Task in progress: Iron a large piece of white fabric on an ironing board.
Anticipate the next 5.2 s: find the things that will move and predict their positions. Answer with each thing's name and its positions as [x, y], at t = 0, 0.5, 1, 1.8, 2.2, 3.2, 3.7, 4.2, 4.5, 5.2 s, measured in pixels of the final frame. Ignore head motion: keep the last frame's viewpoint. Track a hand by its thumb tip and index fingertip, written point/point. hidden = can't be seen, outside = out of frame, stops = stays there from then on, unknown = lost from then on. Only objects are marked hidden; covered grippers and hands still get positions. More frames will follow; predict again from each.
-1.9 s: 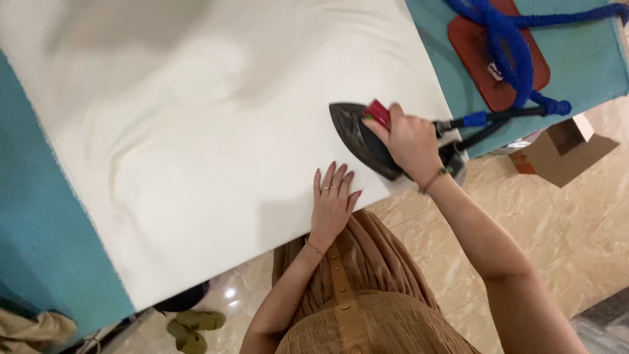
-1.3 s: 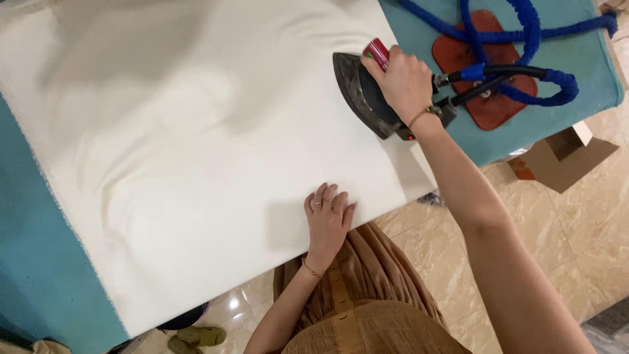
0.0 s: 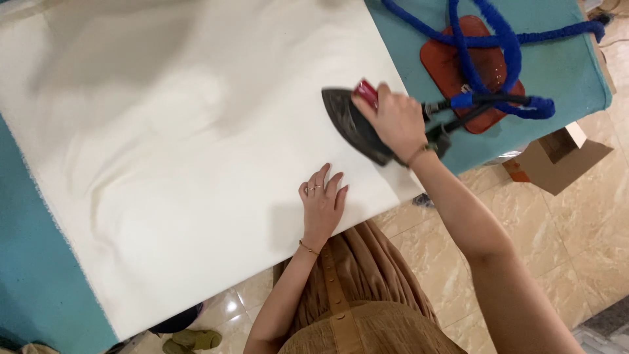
black steam iron with red handle: [375, 123] [366, 128] [339, 44] [341, 2] [359, 80] [329, 48] [309, 39] [289, 29] [305, 77] [337, 182]
left hand: [345, 187]/[339, 174] [345, 187]/[341, 177] [353, 182]/[347, 174] [358, 176]/[349, 169] [354, 175]/[347, 165] [356, 190]/[345, 178] [335, 185]/[326, 175] [348, 193]/[329, 164] [346, 195]/[325, 169] [299, 221]/[267, 210]
right hand: [354, 100]/[382, 103] [343, 116]/[371, 110] [306, 11]/[335, 7] outside [324, 70]/[355, 53] [291, 37]/[320, 16] unknown

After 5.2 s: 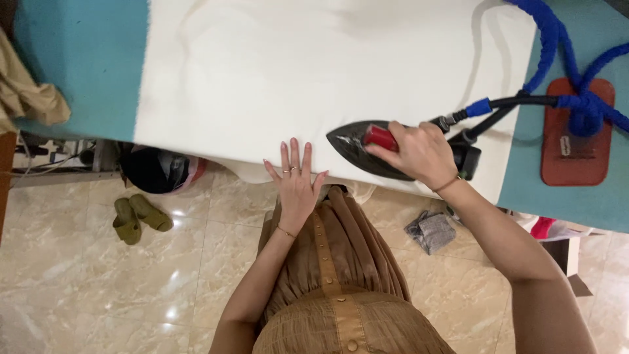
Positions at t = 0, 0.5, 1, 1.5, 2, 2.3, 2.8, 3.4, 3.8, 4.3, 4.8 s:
black steam iron with red handle: [395, 150] [383, 84] [385, 77] [386, 48] [390, 6] outside outside [384, 104] [390, 112] [420, 12] outside
left hand: [328, 171]/[308, 143] [326, 177]/[313, 151] [326, 179]/[316, 153] [332, 170]/[318, 144] [346, 140]/[330, 108] [344, 143]/[327, 112] [347, 141]/[330, 114] [331, 142]/[330, 130] [330, 146]/[331, 136] [343, 149]/[334, 127] [336, 139]/[334, 129]
right hand: [368, 149]/[396, 140] [351, 59]/[382, 52] [355, 51]/[386, 47] [358, 17]/[390, 17] outside outside outside [356, 95]/[381, 91] [364, 107]/[392, 105] outside outside

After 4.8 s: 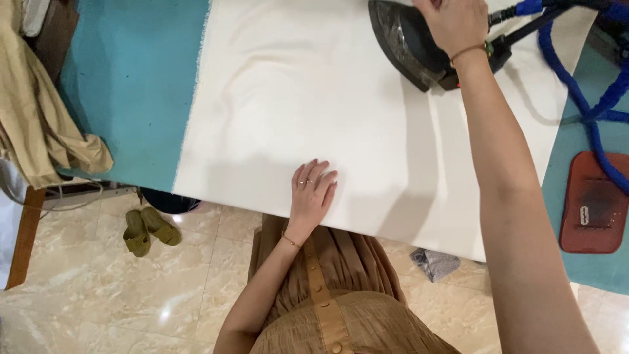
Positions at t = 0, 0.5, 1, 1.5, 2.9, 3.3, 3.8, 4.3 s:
black steam iron with red handle: [429, 41] [374, 187] [277, 182] [231, 136] [234, 99] [270, 167] [269, 167] [261, 137]
large white fabric: [378, 93] [378, 93] [378, 93] [378, 93] [378, 93] [378, 93] [378, 93] [368, 72]
left hand: [334, 184]/[332, 174] [244, 178]/[232, 167] [181, 204]/[181, 201] [178, 202]/[183, 203] [169, 189]/[167, 194] [168, 184]/[161, 184] [173, 79]/[171, 67] outside
right hand: [415, 5]/[434, 2] [350, 196]/[373, 182] [241, 190]/[270, 170] [185, 128]/[224, 116] [186, 73]/[226, 67] [235, 167]/[266, 156] [234, 174]/[268, 164] [228, 144]/[265, 143]

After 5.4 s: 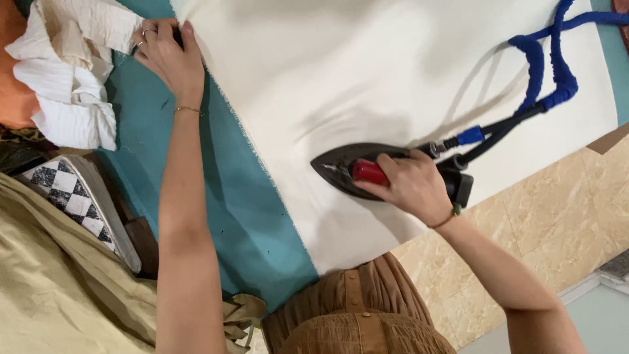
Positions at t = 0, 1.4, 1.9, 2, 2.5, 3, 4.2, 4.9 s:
black steam iron with red handle: [383, 173] [396, 158] [377, 97] [376, 80] [385, 33] [413, 71] [348, 145] [365, 192]
large white fabric: [398, 88] [410, 85] [436, 86] [436, 86] [436, 86] [436, 86] [452, 53] [436, 48]
left hand: [186, 27]/[180, 26] [180, 19]/[172, 17] [187, 41]/[176, 35] [237, 75]/[225, 68] [388, 205]/[366, 184] [387, 187]/[373, 175] [316, 243]/[322, 238] [313, 244]/[314, 239]
right hand: [359, 186]/[387, 170] [366, 176]/[392, 153] [344, 90]/[373, 72] [341, 69]/[371, 52] [347, 20]/outside [382, 78]/[402, 44] [310, 156]/[329, 126] [339, 215]/[350, 180]

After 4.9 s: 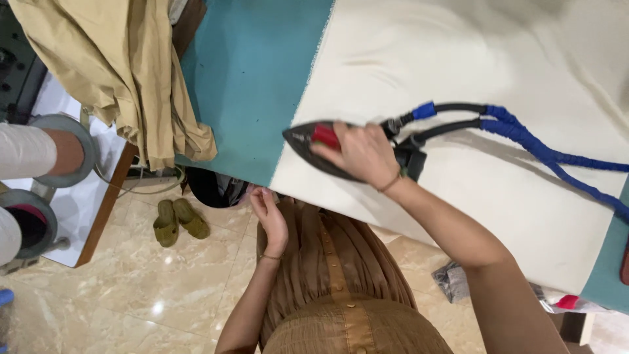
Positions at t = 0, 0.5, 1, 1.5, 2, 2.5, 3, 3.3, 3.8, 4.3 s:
black steam iron with red handle: [347, 150] [348, 135] [361, 166] [385, 76] [376, 82] [368, 80] [363, 69] [373, 35] outside [375, 31]
large white fabric: [467, 123] [469, 125] [475, 118] [475, 118] [463, 111] [445, 125] [434, 108] [439, 107] [441, 109] [442, 98]
left hand: [264, 191]/[269, 191] [265, 191]/[270, 190] [269, 168]/[261, 166] [306, 2]/outside outside outside outside outside outside outside
right hand: [314, 148]/[342, 135] [316, 122]/[343, 118] [329, 163]/[358, 155] [355, 57]/[385, 63] [347, 72]/[377, 80] [337, 73]/[367, 84] [329, 61]/[361, 71] [349, 17]/[374, 37] outside [348, 10]/[376, 29]

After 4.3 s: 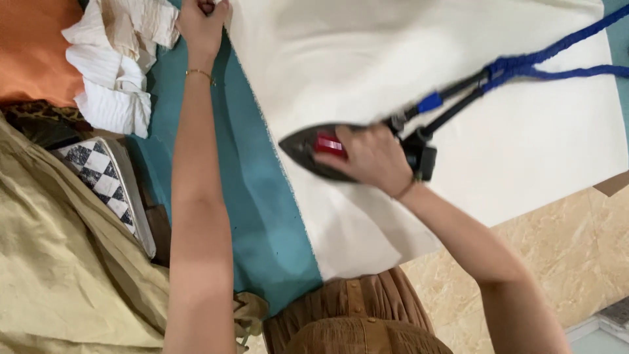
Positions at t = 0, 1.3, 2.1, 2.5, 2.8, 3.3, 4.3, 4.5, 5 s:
black steam iron with red handle: [351, 152] [356, 74] [395, 197] [374, 178] [358, 129] [348, 64] [421, 191] [418, 161] [403, 73]
large white fabric: [423, 108] [475, 120] stops
left hand: [224, 3]/[210, 9] [382, 219]/[376, 210] [424, 228]/[420, 219] [412, 221]/[407, 214] [396, 219]/[390, 213] [394, 221]/[373, 207] [404, 235]/[402, 232] [400, 230]/[398, 226] [394, 226]/[392, 222]
right hand: [318, 157]/[347, 142] [313, 58]/[336, 24] [369, 218]/[382, 186] [344, 191]/[361, 163] [319, 131]/[343, 104] [308, 54]/[328, 32] [396, 202]/[414, 179] [393, 169]/[413, 144] [371, 62]/[394, 37]

